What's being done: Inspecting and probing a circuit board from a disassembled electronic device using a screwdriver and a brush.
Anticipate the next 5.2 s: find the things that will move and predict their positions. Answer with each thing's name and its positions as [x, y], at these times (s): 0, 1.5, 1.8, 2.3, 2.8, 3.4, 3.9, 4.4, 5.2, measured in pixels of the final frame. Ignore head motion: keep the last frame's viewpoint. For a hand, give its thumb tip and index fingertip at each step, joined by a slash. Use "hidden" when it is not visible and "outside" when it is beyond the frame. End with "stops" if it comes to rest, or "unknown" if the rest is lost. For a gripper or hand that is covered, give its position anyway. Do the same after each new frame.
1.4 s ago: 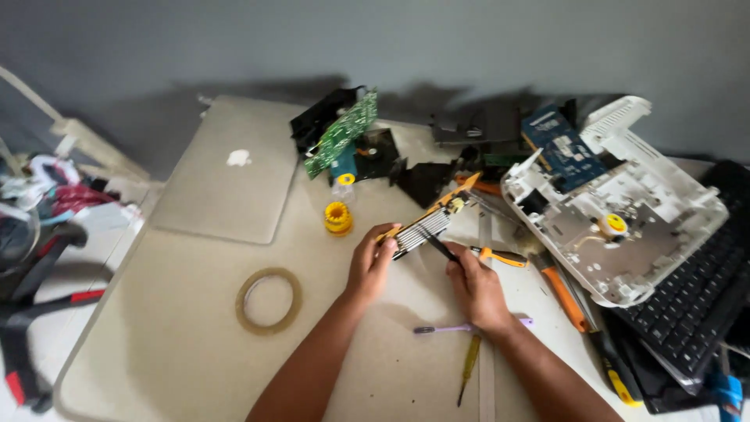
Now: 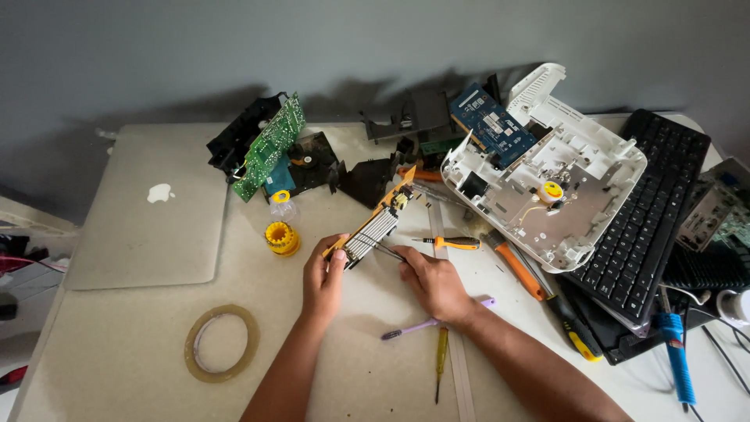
orange circuit board with heatsink: [374, 227] [377, 225] [376, 226] [377, 226] [377, 226] [372, 225] [370, 219] [369, 230] [359, 219]
black tweezers: [390, 252] [397, 251] [394, 251] [396, 251] [393, 250] [378, 247] [366, 250] [379, 266] [353, 269]
left hand: [338, 251]/[345, 237] [340, 251]/[345, 236] [361, 261]/[346, 234] [365, 260]/[345, 235] [364, 259]/[346, 235] [362, 257]/[345, 238] [362, 258]/[347, 235] [360, 259]/[343, 237] [353, 253]/[329, 231]
right hand: [403, 268]/[395, 251] [405, 266]/[394, 250] [403, 267]/[394, 249] [405, 266]/[393, 250] [404, 266]/[393, 250] [403, 261]/[394, 247] [402, 265]/[394, 253] [405, 266]/[400, 254] [390, 333]/[399, 322]

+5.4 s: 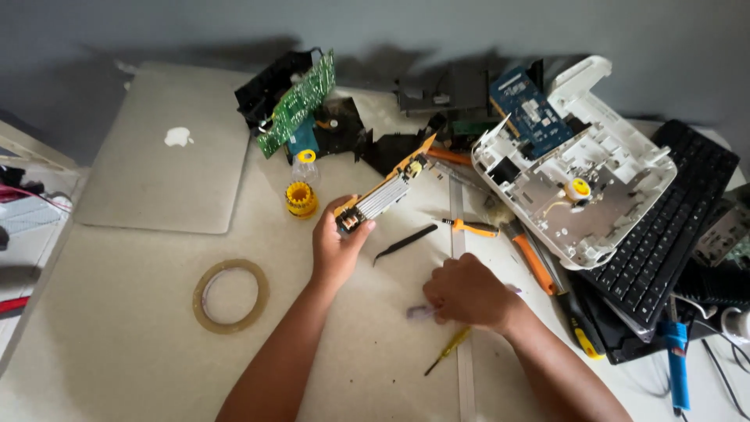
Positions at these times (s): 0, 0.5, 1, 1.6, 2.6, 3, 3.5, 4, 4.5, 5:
purple toothbrush: [431, 311] [432, 253] [390, 315] [404, 244] [401, 231] [399, 229] [397, 237] [407, 248] stops
right hand: [434, 318]/[443, 309] [422, 257]/[421, 249] [398, 292]/[376, 299] [414, 255]/[404, 248] [423, 257]/[409, 236] [424, 252]/[409, 236] [423, 273]/[415, 248] [431, 277]/[421, 257] stops

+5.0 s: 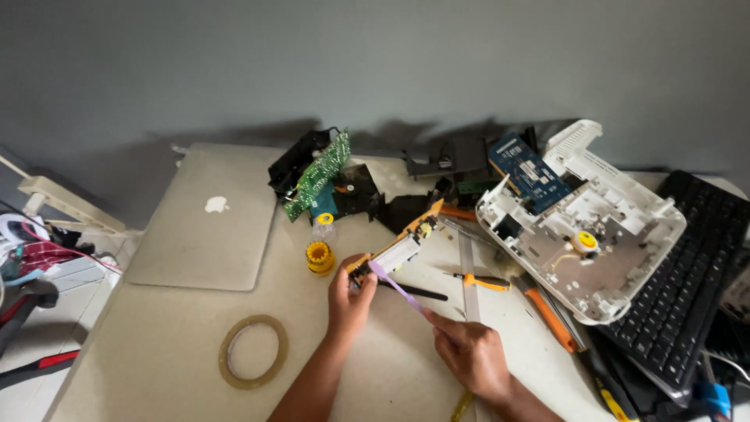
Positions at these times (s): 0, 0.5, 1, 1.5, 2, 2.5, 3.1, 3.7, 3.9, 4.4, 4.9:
purple toothbrush: [414, 302] [429, 289] [416, 300] [417, 302] [415, 301] [414, 298] [413, 301] [438, 279] [438, 279] [415, 303] [420, 296]
right hand: [439, 331]/[428, 310] [459, 320]/[446, 296] [444, 330]/[432, 311] [443, 330]/[430, 310] [442, 332]/[430, 311] [441, 332]/[431, 314] [435, 334]/[420, 316] [456, 314]/[445, 293] [453, 313]/[449, 291] [432, 335]/[424, 313] [441, 326]/[433, 306]

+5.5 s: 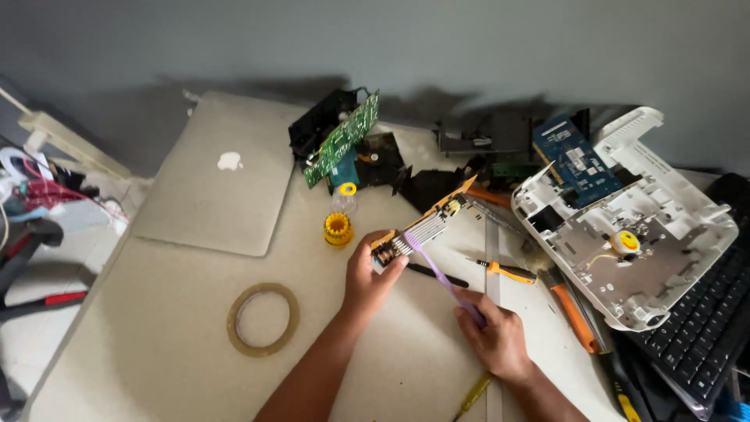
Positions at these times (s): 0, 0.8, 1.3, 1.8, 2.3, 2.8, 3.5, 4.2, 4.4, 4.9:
purple toothbrush: [443, 278] [470, 264] [450, 283] [471, 265] [440, 290] [437, 286] [443, 280] [439, 279] stops
right hand: [460, 312]/[459, 291] [484, 295]/[483, 276] [466, 314]/[464, 294] [486, 294]/[482, 276] [463, 319]/[454, 301] [463, 318]/[453, 297] [467, 311]/[460, 293] [460, 311]/[451, 292] [452, 312]/[444, 293] [451, 311]/[447, 293]

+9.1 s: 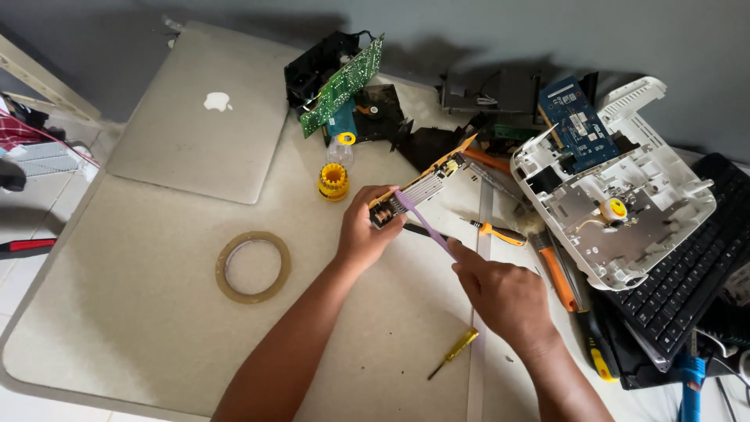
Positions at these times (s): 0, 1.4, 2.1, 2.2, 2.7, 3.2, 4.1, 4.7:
purple toothbrush: [438, 238] [419, 233] [456, 212] [457, 216] [466, 218] [447, 232] [479, 228] [471, 243]
left hand: [404, 218]/[395, 190] [395, 213]/[392, 188] [398, 215]/[398, 189] [398, 215]/[398, 189] [399, 216]/[398, 190] [400, 215]/[397, 188] [390, 206]/[385, 187] [389, 208]/[392, 189]
right hand: [462, 266]/[455, 248] [441, 266]/[429, 246] [466, 243]/[460, 224] [470, 242]/[464, 223] [479, 243]/[472, 229] [460, 257]/[448, 239] [488, 252]/[485, 222] [449, 166]/[439, 157]

